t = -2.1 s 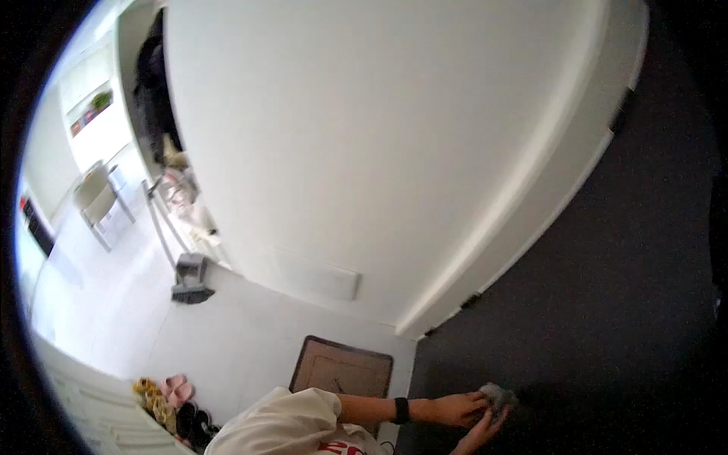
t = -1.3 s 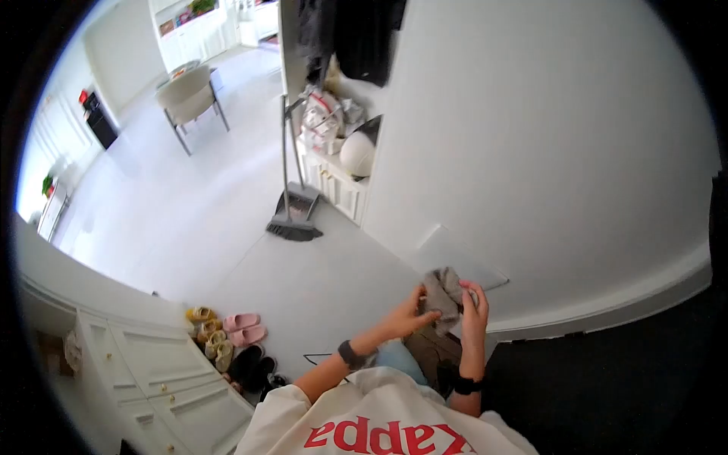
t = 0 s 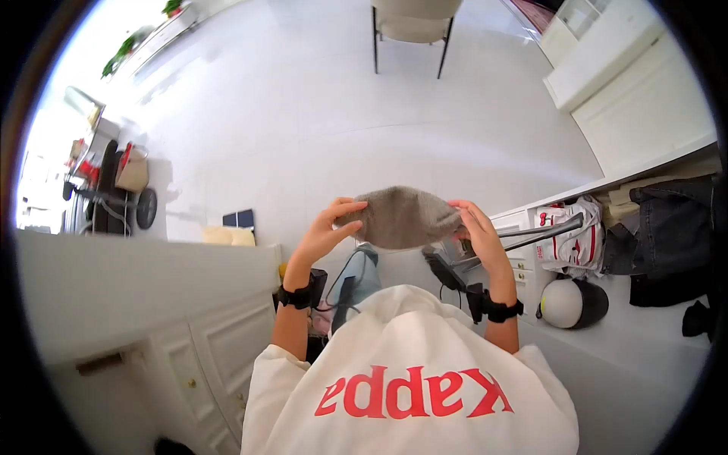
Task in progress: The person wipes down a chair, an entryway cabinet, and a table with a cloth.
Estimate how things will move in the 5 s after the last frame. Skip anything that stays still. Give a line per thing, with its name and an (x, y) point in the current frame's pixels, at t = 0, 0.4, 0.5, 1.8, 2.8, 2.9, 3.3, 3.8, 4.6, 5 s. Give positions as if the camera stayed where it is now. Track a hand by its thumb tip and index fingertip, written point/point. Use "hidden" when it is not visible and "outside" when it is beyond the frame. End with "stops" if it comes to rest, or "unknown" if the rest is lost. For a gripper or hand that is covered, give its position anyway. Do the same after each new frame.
gray cleaning cloth: (403, 217) (405, 111) (418, 93) outside outside outside outside outside outside outside
left hand: (359, 225)/(365, 208) (388, 104)/(397, 99) (402, 87)/(412, 84) outside outside outside outside outside outside outside
right hand: (464, 209)/(448, 207) (422, 120)/(422, 116) (425, 108)/(436, 89) outside outside outside outside outside outside outside

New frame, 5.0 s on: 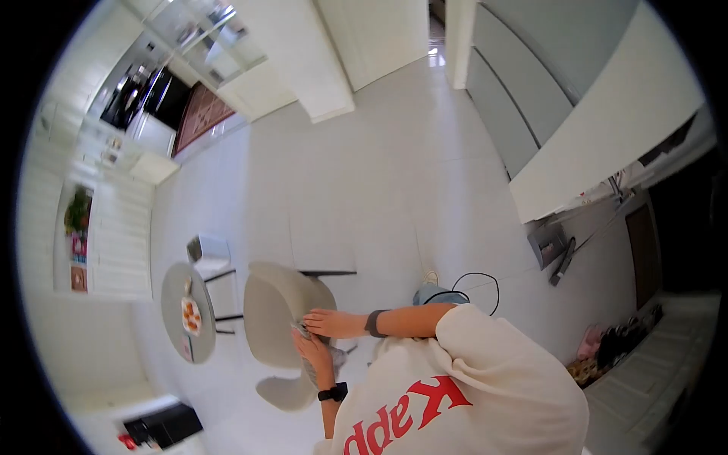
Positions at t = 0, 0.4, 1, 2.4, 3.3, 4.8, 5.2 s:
gray cleaning cloth: (309, 340) (405, 217) (498, 258) (524, 420) outside (670, 392) hidden
left hand: (311, 333)/(295, 328) (411, 227)/(408, 226) (513, 252)/(510, 252) (530, 420)/(536, 418) outside (675, 383)/(669, 384) unknown
right hand: (321, 333)/(308, 328) (414, 226)/(417, 218) (504, 268)/(506, 267) (514, 432)/(527, 430) outside unknown

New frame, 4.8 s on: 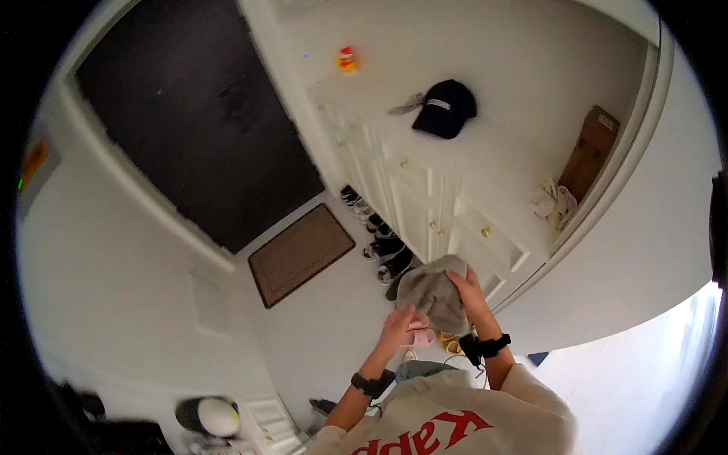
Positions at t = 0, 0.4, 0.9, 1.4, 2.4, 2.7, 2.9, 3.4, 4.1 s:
gray cleaning cloth: (433, 295) (473, 209) (427, 167) (393, 142) (480, 195) (483, 199) (475, 200) (439, 169) (373, 125)
left hand: (411, 300)/(418, 308) (451, 203)/(454, 207) (401, 164)/(405, 169) (370, 158)/(365, 154) (482, 190)/(494, 173) (484, 189)/(492, 172) (466, 196)/(478, 176) (426, 173)/(432, 154) (368, 131)/(367, 114)
right hand: (450, 270)/(449, 258) (479, 213)/(503, 188) (424, 173)/(429, 151) (383, 141)/(385, 123) (475, 193)/(498, 180) (475, 194)/(501, 182) (464, 204)/(489, 185) (432, 173)/(442, 150) (373, 130)/(372, 111)

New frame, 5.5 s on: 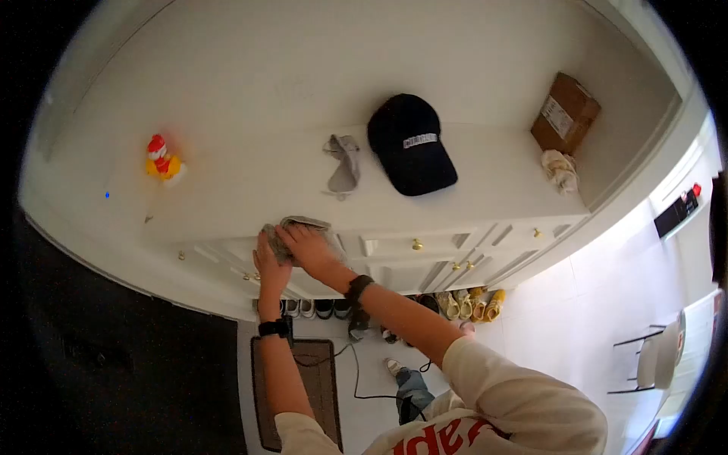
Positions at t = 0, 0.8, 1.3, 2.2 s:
gray cleaning cloth: (296, 241) (514, 218) (503, 195) (499, 219)
left hand: (292, 252)/(266, 229) (511, 222)/(487, 197) (503, 190)/(481, 175) (491, 235)/(474, 211)
right hand: (293, 252)/(279, 225) (518, 217)/(517, 193) (503, 187)/(508, 168) (505, 234)/(508, 203)

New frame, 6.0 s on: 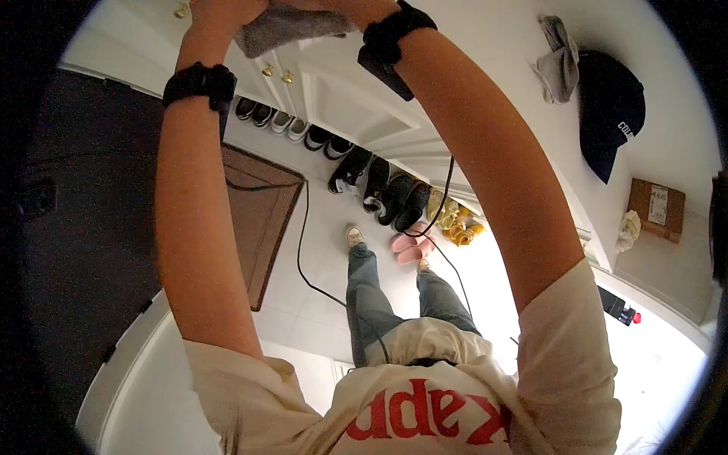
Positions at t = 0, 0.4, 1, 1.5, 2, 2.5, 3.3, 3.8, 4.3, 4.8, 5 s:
gray cleaning cloth: (290, 27) (290, 18) outside outside outside outside outside outside outside outside outside

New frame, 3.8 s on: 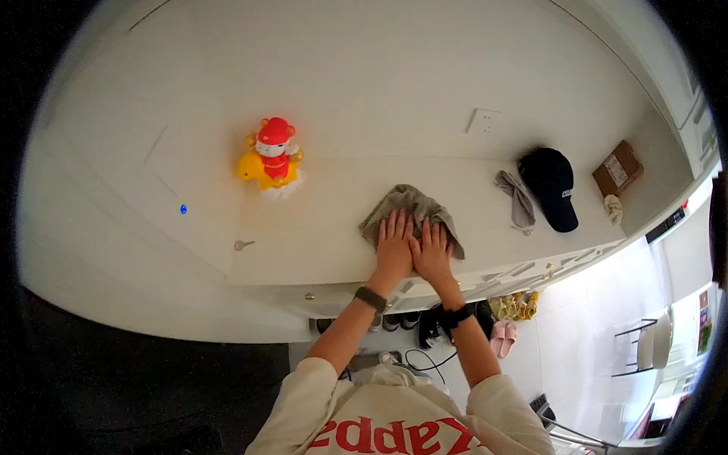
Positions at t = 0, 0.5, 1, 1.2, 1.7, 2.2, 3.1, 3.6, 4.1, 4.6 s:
gray cleaning cloth: (409, 217) (375, 220) (349, 219) (335, 234) (326, 268) (351, 263) (494, 259) (488, 267) (406, 264) (298, 271)
left hand: (416, 243)/(409, 217) (400, 260)/(385, 233) (382, 279)/(367, 252) (369, 291)/(363, 270) (312, 289)/(298, 269) (348, 295)/(322, 261) (477, 268)/(486, 244) (462, 282)/(472, 260) (386, 301)/(381, 273) (291, 302)/(276, 282)
right hand: (409, 240)/(427, 220) (361, 197)/(386, 181) (332, 216)/(337, 179) (321, 237)/(312, 200) (308, 287)/(281, 251) (325, 287)/(318, 245) (474, 265)/(489, 246) (476, 292)/(482, 253) (405, 289)/(381, 252) (303, 293)/(274, 262)

